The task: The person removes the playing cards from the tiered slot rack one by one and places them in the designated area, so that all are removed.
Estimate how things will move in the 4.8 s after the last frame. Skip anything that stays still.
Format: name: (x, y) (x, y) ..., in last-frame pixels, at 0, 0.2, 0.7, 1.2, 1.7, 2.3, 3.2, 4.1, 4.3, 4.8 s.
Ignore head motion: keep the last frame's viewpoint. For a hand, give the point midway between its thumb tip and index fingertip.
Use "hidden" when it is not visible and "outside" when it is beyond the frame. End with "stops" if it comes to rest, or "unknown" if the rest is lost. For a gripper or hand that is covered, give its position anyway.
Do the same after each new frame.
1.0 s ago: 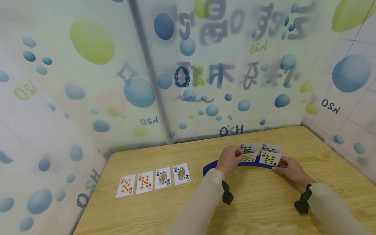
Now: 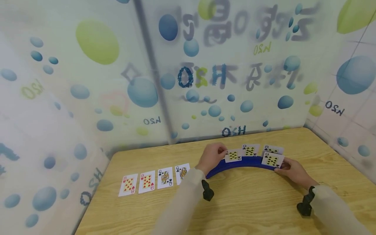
eight of clubs playing card: (233, 155) (228, 155) (207, 158) (183, 165) (154, 172) (130, 190) (122, 211) stops
left hand: (225, 152) (219, 151) (198, 153) (174, 160) (146, 167) (124, 180) (114, 199) (114, 204) (114, 204) (120, 196)

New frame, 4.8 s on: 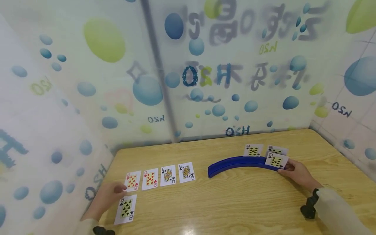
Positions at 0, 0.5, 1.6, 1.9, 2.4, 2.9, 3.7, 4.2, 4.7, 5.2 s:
nine of clubs playing card: (253, 151) (253, 151) (253, 151) (253, 151) (253, 151) (253, 152) (247, 150) (238, 148) (222, 150) (203, 156)
left hand: (123, 192) (162, 178) (225, 153) (236, 148) (246, 146) (246, 149) (240, 147) (230, 144) (215, 143) (195, 149)

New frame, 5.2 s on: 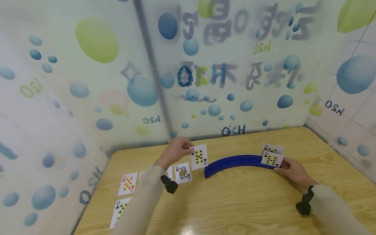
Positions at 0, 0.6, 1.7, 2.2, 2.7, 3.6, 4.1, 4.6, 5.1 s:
nine of clubs playing card: (199, 157) (180, 170) (151, 192) (146, 201) stops
left hand: (191, 149) (171, 163) (142, 184) (137, 191) (135, 195) (136, 197) (137, 196) (153, 186) (183, 180)

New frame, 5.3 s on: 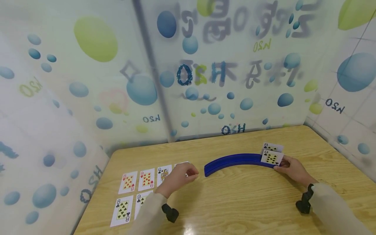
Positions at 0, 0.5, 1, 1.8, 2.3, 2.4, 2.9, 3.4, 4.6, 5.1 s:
nine of spades playing card: (272, 158) (272, 158) (272, 158) (272, 158) (271, 158) (272, 158) (273, 161) (270, 160) (240, 156) (223, 163)
left hand: (195, 176) (221, 166) (243, 156) (263, 152) (264, 152) (264, 153) (266, 158) (261, 158) (230, 153) (213, 157)

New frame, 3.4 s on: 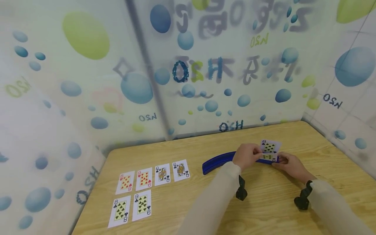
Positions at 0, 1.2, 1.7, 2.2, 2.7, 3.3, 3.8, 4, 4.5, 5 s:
nine of spades playing card: (268, 157) (238, 154) (220, 162) (196, 170) (177, 184) (164, 192) (162, 198) (161, 199) stops
left hand: (259, 156) (228, 151) (211, 156) (188, 163) (170, 174) (157, 181) (154, 186) (154, 188) stops

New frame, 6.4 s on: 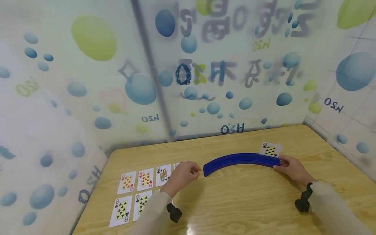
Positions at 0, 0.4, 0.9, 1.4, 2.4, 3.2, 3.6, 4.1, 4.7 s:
eight of spades playing card: (270, 151) (270, 151) (270, 151) (270, 151) (270, 153) (253, 151) (243, 151) (229, 159) (206, 169)
left hand: (198, 173) (226, 160) (249, 148) (262, 145) (261, 150) (244, 146) (233, 147) (220, 151) (198, 161)

